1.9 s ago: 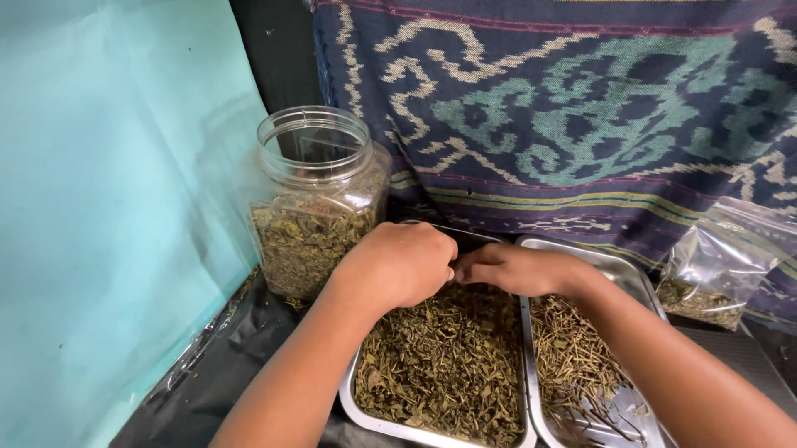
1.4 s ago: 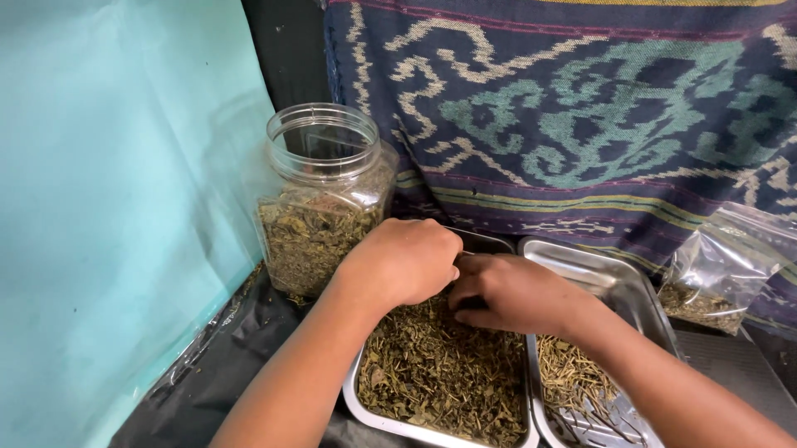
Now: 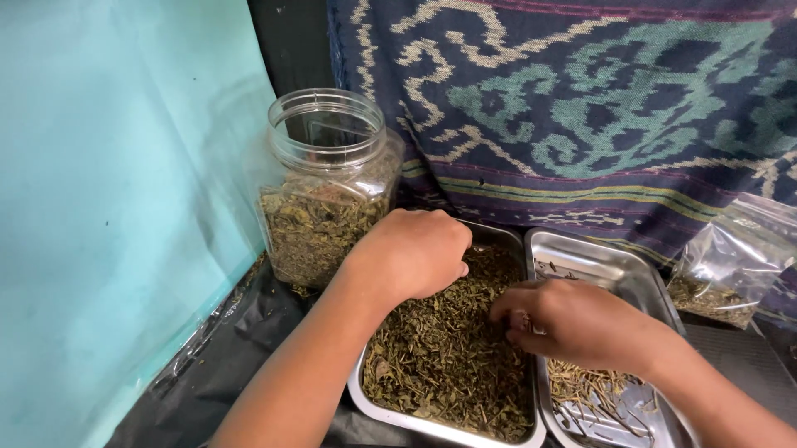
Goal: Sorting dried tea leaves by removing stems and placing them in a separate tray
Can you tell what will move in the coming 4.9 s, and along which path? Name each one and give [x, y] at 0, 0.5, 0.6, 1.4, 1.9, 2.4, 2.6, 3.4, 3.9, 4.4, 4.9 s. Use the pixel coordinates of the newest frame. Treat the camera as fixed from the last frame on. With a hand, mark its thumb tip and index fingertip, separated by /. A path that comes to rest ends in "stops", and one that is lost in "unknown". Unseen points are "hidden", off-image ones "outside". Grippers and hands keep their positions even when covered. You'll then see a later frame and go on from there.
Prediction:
left hand: [462, 267]/[439, 271] [463, 270]/[445, 268] [463, 271]/[445, 269] [464, 269]/[452, 262] [466, 251]/[438, 265] [465, 250]/[442, 265] [464, 251]/[443, 267] [469, 247]/[445, 262] [449, 263]/[439, 283] [454, 291]/[450, 298] [436, 303]/[433, 319]
right hand: [512, 340]/[491, 321] [491, 377]/[487, 356] [486, 377]/[489, 363] [515, 340]/[487, 279] [479, 316]/[470, 293] [481, 329]/[466, 301] [465, 309]/[457, 276] [474, 293]/[464, 282] [514, 299]/[495, 279] [549, 320]/[539, 301] [531, 320]/[522, 300]

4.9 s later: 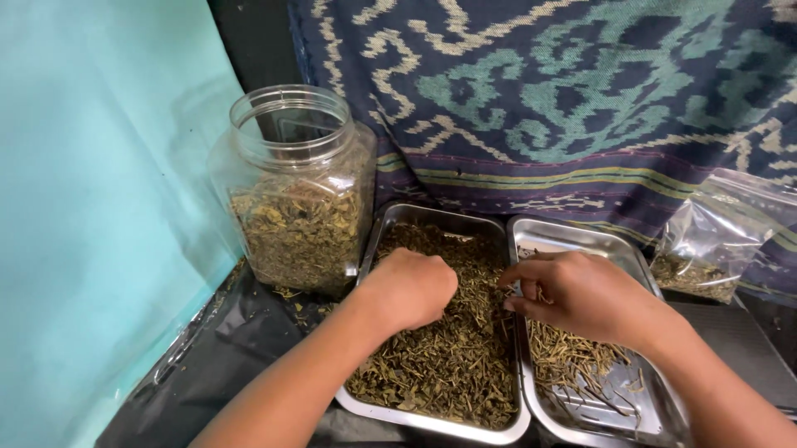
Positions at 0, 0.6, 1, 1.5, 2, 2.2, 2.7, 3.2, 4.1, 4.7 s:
pinch of dried tea leaves: hidden hidden hidden hidden [464, 293] [473, 259] [393, 125] hidden hidden hidden
left hand: [417, 294]/[415, 310] [433, 285]/[417, 295] [392, 270]/[401, 293] [452, 282]/[474, 281] [445, 280]/[441, 294] [465, 250]/[459, 256] [387, 131]/[383, 119] [332, 115]/[331, 103] [440, 240]/[444, 219] [423, 276]/[411, 281]
right hand: [512, 306]/[503, 286] [517, 306]/[506, 294] [585, 299]/[577, 299] [549, 317]/[535, 291] [514, 319]/[498, 291] [516, 303]/[503, 281] [505, 334]/[502, 328] [540, 326]/[529, 302] [579, 331]/[592, 351] [509, 310]/[508, 295]

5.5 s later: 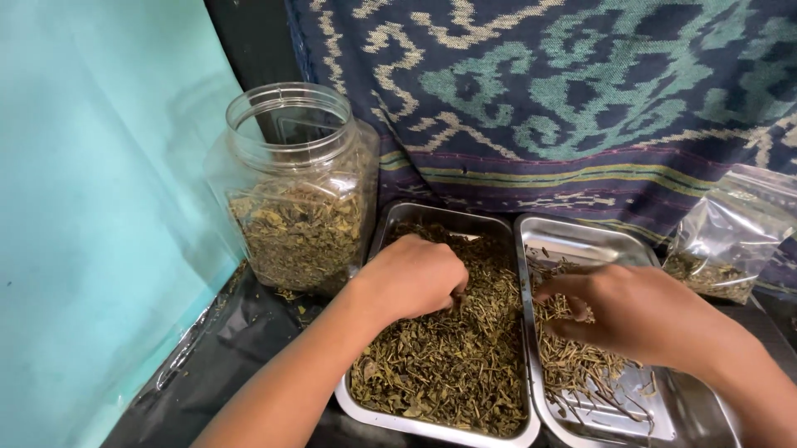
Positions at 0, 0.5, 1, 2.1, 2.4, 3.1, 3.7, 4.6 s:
thin dried tea stem: hidden hidden hidden [514, 281] [503, 257] [462, 236] hidden hidden
left hand: [441, 298]/[440, 299] [460, 269]/[453, 270] [459, 254]/[452, 247] [307, 109]/[311, 122] [494, 233]/[490, 198] [446, 232]/[425, 250] [314, 106]/[305, 115] [426, 235]/[413, 215]
right hand: [550, 332]/[541, 299] [506, 294]/[499, 273] [507, 292]/[512, 284] [533, 292]/[529, 290] [539, 270]/[528, 263] [471, 284]/[466, 276] [388, 312]/[376, 288] [417, 265]/[417, 244]

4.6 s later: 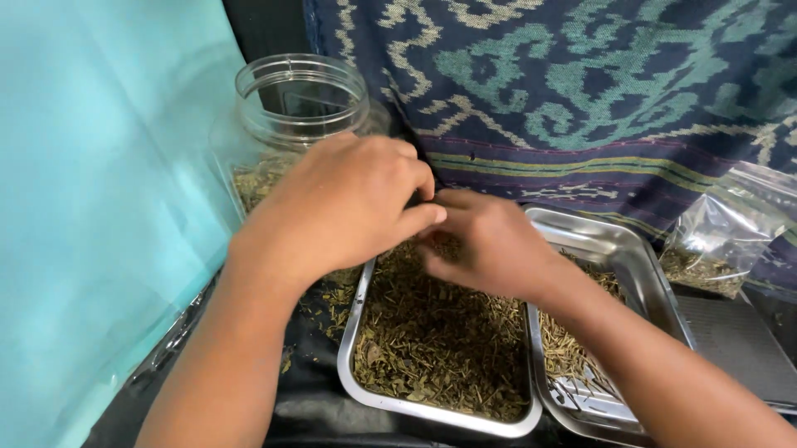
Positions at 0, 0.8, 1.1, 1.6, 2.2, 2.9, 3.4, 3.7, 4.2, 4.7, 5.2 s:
forked dried tea sprig: hidden [464, 219] [469, 213] [478, 203] [490, 191] hidden hidden hidden hidden hidden hidden
left hand: [440, 219]/[425, 199] [451, 215]/[443, 213] [457, 200]/[455, 198] [483, 194]/[489, 183] [484, 188]/[478, 193] [310, 78]/[289, 44] [372, 85]/[364, 41] [392, 97]/[380, 64] [399, 94]/[394, 71] [407, 96]/[402, 79] [433, 116]/[426, 102]
right hand: [426, 250]/[426, 229] [480, 226]/[483, 226] [494, 268]/[483, 269] [468, 244]/[456, 212] [493, 221]/[484, 220] [429, 240]/[422, 217] [414, 264]/[404, 260] [436, 272]/[430, 271] [406, 226]/[395, 227] [418, 231]/[419, 241] [465, 264]/[437, 269]

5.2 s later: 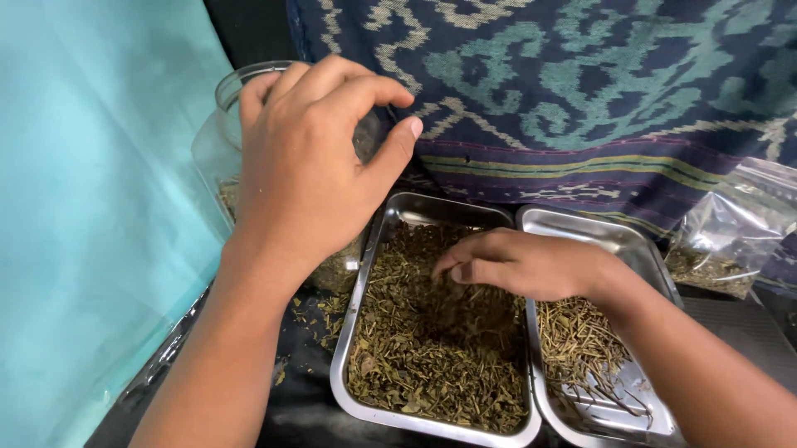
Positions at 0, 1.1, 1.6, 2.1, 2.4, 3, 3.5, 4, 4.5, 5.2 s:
left hand: [414, 124]/[407, 108] [414, 312]/[398, 295] [458, 294]/[442, 315] [571, 322]/[548, 311] [523, 306]/[491, 322] [478, 294]/[443, 293] [486, 292]/[468, 265] [486, 288]/[465, 267] [484, 284]/[448, 285] [485, 285]/[473, 247]
right hand: [458, 271]/[432, 275] [578, 327]/[554, 289] [597, 329]/[579, 285] [600, 333]/[599, 327] [611, 314]/[615, 326] [503, 343]/[523, 337] [593, 310]/[608, 333] [513, 259]/[499, 262] [527, 365]/[520, 350] [557, 333]/[544, 303]

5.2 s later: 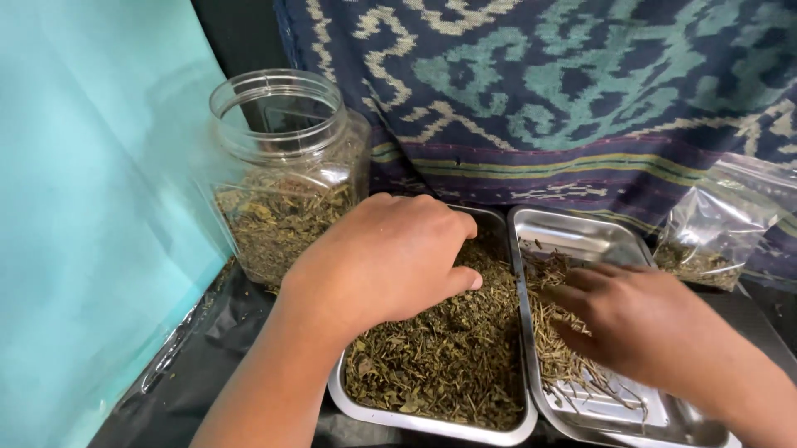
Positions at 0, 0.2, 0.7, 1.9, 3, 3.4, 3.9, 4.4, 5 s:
short pale tea stem: hidden hidden hidden hidden hidden hidden hidden [487, 351] [501, 334]
right hand: [550, 330]/[537, 301] [497, 360]/[485, 336] [500, 403]/[471, 371] [479, 381]/[487, 365] [472, 394]/[482, 374] [479, 406]/[478, 364] [478, 373]/[482, 352] [499, 350]/[490, 344] [518, 322]/[511, 326]

